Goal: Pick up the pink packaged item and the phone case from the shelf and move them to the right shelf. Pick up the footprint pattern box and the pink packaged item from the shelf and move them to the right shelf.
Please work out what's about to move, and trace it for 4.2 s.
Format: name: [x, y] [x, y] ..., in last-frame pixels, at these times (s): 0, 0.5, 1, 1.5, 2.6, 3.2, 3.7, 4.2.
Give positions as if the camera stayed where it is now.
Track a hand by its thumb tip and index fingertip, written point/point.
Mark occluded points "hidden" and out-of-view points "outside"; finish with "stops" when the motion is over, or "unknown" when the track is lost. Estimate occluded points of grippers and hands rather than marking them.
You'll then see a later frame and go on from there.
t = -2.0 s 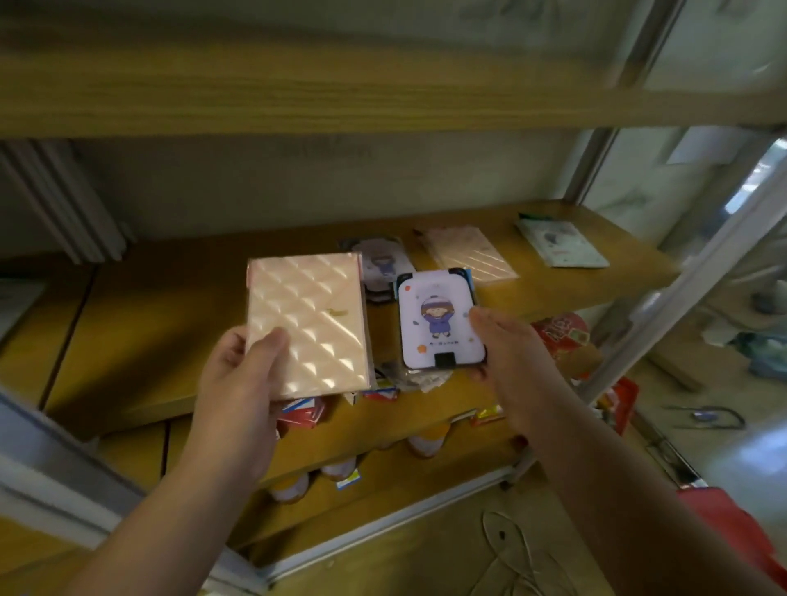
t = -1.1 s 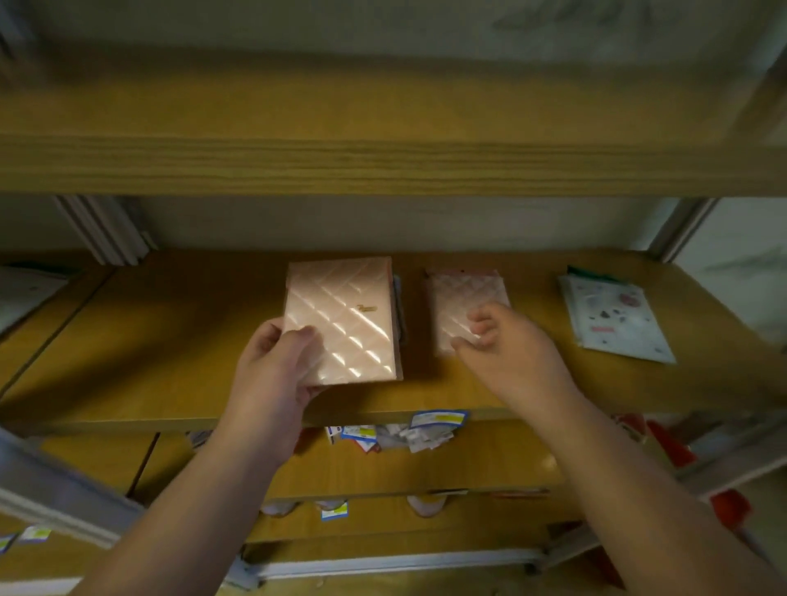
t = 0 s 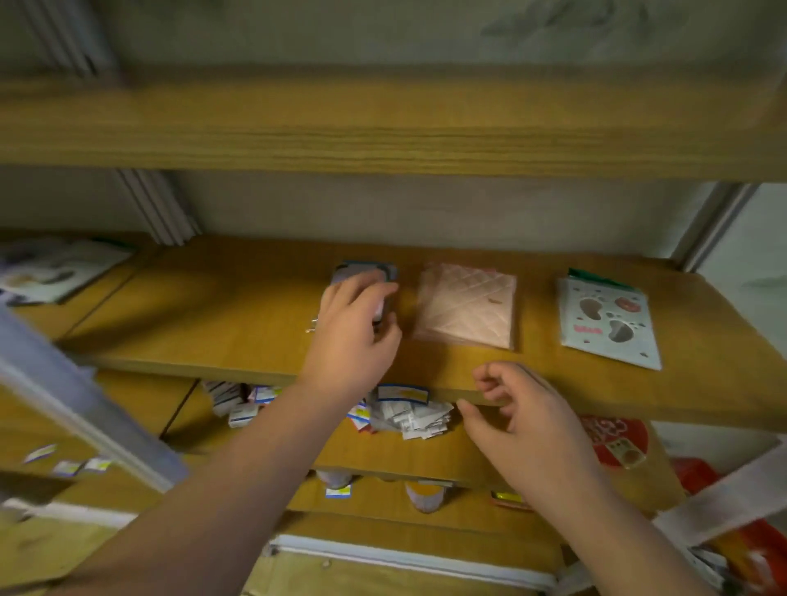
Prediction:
left hand: [389, 320]/[394, 287] [184, 387]/[194, 351] outside outside outside outside outside outside
right hand: [457, 402]/[467, 371] [290, 420]/[294, 393] outside outside outside outside outside outside

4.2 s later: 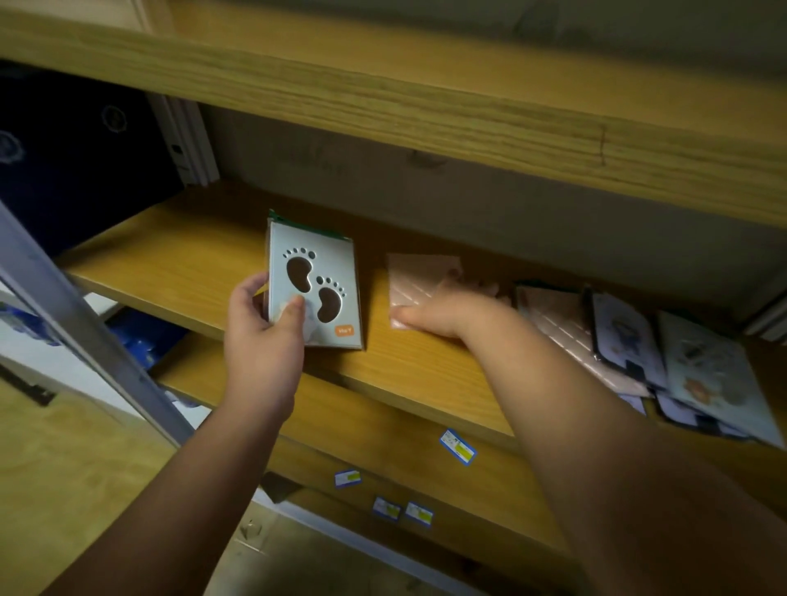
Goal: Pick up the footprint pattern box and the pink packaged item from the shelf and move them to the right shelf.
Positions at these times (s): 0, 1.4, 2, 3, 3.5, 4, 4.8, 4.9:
footprint pattern box with orange label: [315, 285] [564, 408] outside outside outside outside outside outside
pink quilted packaged item: [422, 285] [741, 524] outside outside outside outside stops
left hand: [294, 295]/[265, 265] [511, 402]/[506, 401] outside outside outside outside outside outside
right hand: [391, 310]/[456, 268] outside unknown

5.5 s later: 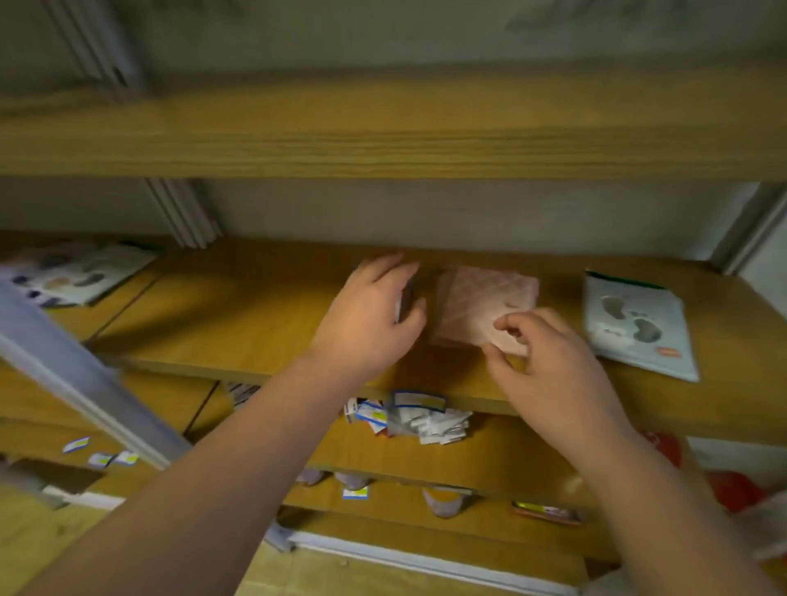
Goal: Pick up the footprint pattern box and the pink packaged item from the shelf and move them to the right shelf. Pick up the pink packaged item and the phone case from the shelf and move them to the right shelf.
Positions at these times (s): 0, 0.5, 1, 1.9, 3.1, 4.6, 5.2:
purple cartoon phone case: [57, 263] [57, 263] [57, 263] [57, 263] [57, 263] outside outside
left hand: [420, 304]/[411, 270] [136, 359]/[127, 306] outside outside outside outside outside
right hand: [486, 344]/[492, 320] [217, 359]/[245, 328] outside outside outside outside outside

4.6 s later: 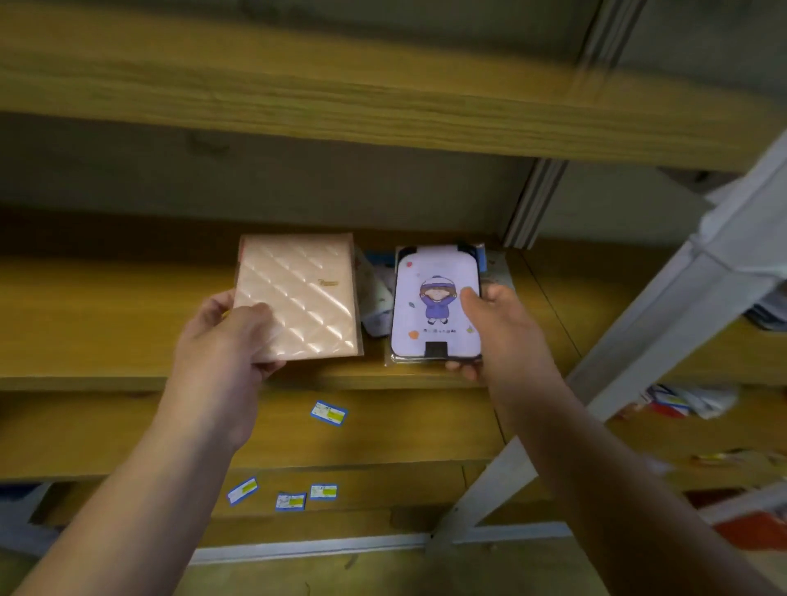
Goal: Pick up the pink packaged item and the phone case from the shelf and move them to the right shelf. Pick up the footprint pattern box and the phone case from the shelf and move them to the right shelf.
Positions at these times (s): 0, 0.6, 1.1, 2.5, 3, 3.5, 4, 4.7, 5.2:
pink quilted packaged item: [299, 296] [553, 385] outside [778, 312] outside outside outside outside hidden
purple cartoon phone case: [437, 302] [686, 428] outside [761, 297] stops
left hand: [265, 305]/[254, 293] [506, 396]/[535, 370] outside [780, 315]/[774, 305] outside outside outside outside outside/[656, 539]
right hand: [468, 288]/[462, 295] [761, 427]/[734, 424] outside outside outside outside outside outside outside/[766, 486]

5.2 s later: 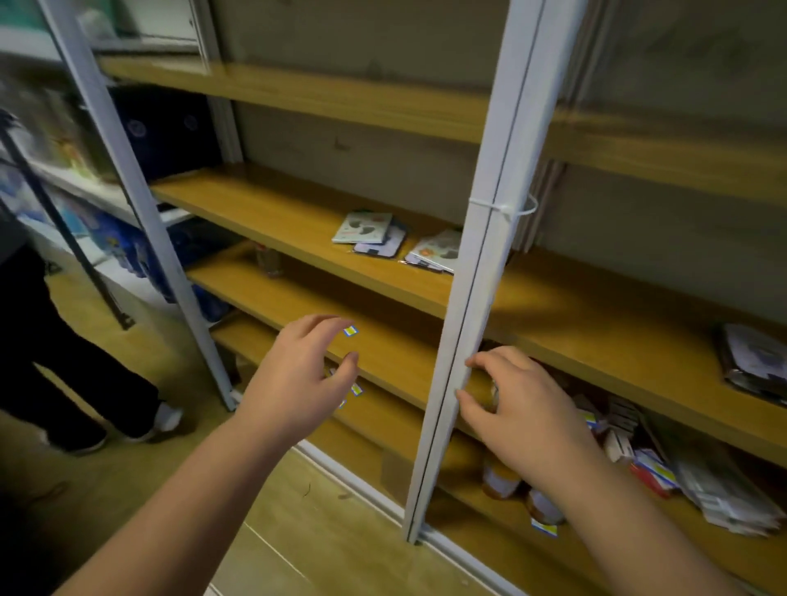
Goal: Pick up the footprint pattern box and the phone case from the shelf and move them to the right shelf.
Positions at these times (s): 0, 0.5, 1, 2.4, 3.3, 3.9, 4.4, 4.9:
footprint pattern box with red bear: [363, 227] [363, 227] [363, 227] [314, 219] [311, 212] [309, 223] [360, 267] [582, 387]
purple cartoon phone case: [382, 243] [382, 243] [382, 243] [374, 234] [383, 241] [387, 262] [443, 337] [748, 503]
left hand: [356, 347]/[351, 310] [289, 271]/[285, 247] [320, 231]/[317, 216] [298, 216]/[294, 208] [298, 213]/[296, 203] [306, 224]/[306, 225] [351, 267]/[352, 267] [536, 360]/[539, 355]
right hand: [454, 384]/[460, 350] [356, 296]/[361, 274] [363, 252]/[372, 237] [352, 239]/[394, 232] [367, 238]/[397, 239] [405, 252]/[397, 255] [478, 327]/[461, 321] outside

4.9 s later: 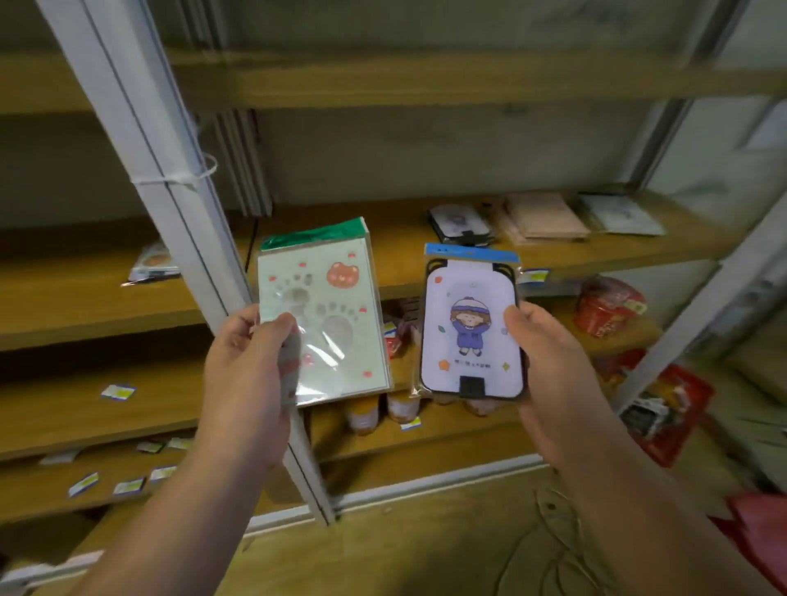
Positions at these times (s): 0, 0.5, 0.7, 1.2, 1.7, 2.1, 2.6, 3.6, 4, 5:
footprint pattern box with red bear: [322, 316] [457, 257] [459, 230] [467, 199] [544, 182] [648, 186] [670, 197] [675, 190] hidden hidden
purple cartoon phone case: [471, 326] [543, 270] [520, 237] [475, 222] [466, 222] [458, 222] stops
left hand: [290, 312]/[290, 306] [420, 264]/[415, 260] [422, 242]/[418, 241] [427, 221]/[425, 220] [488, 204]/[480, 201] [598, 193]/[587, 186] [622, 201]/[600, 196] [486, 253]/[478, 236] [296, 301]/[294, 276] [49, 322]/[43, 302]
right hand: [503, 308]/[488, 304] [569, 255]/[559, 261] [541, 222]/[536, 227] [479, 205]/[483, 215] [579, 219]/[577, 203] [682, 245]/[678, 228] [736, 255]/[724, 240] [549, 269]/[541, 256] [375, 300]/[371, 280] [96, 359]/[94, 321]

